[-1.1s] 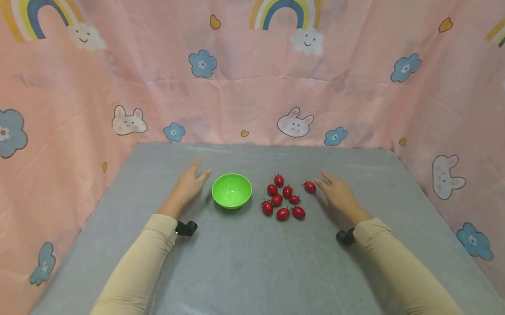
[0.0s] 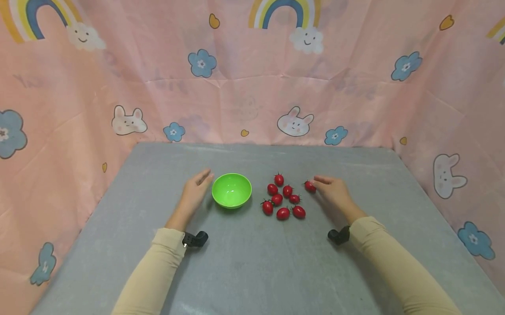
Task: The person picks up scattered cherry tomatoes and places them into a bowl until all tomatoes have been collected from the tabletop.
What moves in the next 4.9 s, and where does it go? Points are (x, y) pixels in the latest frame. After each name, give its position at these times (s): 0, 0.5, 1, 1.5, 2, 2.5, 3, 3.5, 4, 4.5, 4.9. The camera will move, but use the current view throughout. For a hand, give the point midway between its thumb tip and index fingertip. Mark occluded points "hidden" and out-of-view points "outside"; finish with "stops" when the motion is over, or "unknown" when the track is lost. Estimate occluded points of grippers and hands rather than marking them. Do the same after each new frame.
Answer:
red cherry tomato: (310, 186) (310, 186) (308, 186) (308, 186) (309, 185) (302, 182) (293, 181) (282, 180) (270, 178) (258, 178) (248, 179)
left hand: (219, 171) (221, 175) (222, 177) (223, 180) stops
right hand: (319, 179) (316, 181) (316, 182) (315, 183) (315, 183) (310, 179) (302, 178) (291, 177) (278, 175) (265, 175) (256, 177)

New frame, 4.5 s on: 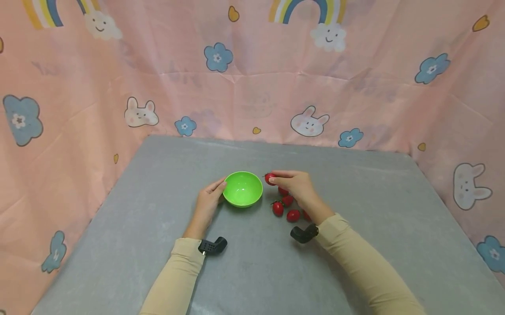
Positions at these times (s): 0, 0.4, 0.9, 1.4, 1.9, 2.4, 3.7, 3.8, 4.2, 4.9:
red cherry tomato: (270, 179) (260, 179) (252, 181) (245, 182) (240, 185) (237, 190) (239, 199) stops
right hand: (278, 176) (268, 177) (260, 177) (252, 179) (246, 183) (242, 190) (242, 191) (243, 190) (254, 181) (285, 165)

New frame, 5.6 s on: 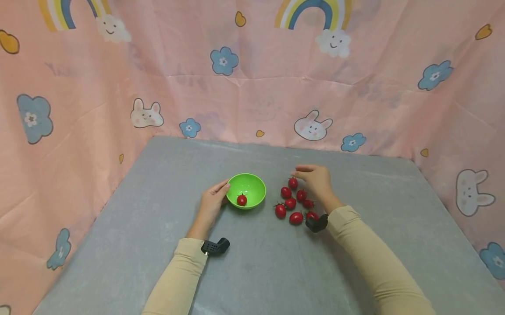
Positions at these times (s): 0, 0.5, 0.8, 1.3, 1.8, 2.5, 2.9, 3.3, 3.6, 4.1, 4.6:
red cherry tomato: (293, 184) (293, 184) (293, 184) (293, 184) (292, 183) (289, 177) (283, 176) (277, 176) (269, 177) (259, 178) (250, 181)
right hand: (301, 170) (303, 174) (301, 177) (300, 179) (299, 180) (296, 173) (290, 172) (284, 172) (276, 173) (265, 174) (256, 178)

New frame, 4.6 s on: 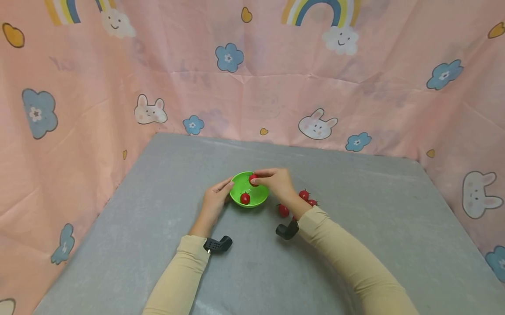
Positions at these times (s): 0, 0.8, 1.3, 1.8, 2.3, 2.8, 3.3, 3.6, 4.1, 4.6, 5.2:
red cherry tomato: (254, 179) (246, 183) (245, 186) (244, 187) (248, 190) stops
right hand: (260, 176) (251, 181) (249, 183) (248, 184) (250, 183) (269, 176) (290, 179) (302, 180) (312, 185) (314, 188) (313, 190)

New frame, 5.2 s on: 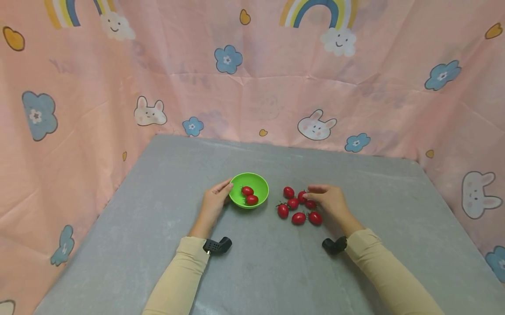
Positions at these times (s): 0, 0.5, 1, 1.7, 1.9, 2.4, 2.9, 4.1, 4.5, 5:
red cherry tomato: (302, 197) (301, 197) (299, 194) (294, 188) (288, 185) (274, 183) (262, 182) (249, 185) (245, 189) (243, 194)
right hand: (312, 191) (310, 192) (305, 191) (301, 183) (296, 181) (282, 178) (269, 177) (256, 181) (251, 184) (248, 191)

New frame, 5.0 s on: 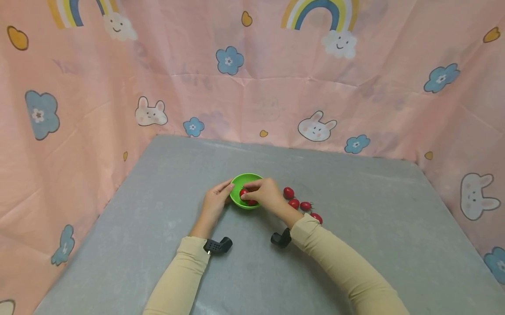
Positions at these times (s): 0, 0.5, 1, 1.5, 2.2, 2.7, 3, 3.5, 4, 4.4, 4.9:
red cherry tomato: (289, 192) (289, 192) (289, 192) (289, 192) (289, 192) (289, 192) (289, 192) (288, 192) (287, 190) (283, 186) (276, 181)
right hand: (249, 191) (246, 195) (254, 185) (269, 181) (283, 181) (288, 181) (291, 183) (292, 187) (293, 189) (290, 185) (283, 179)

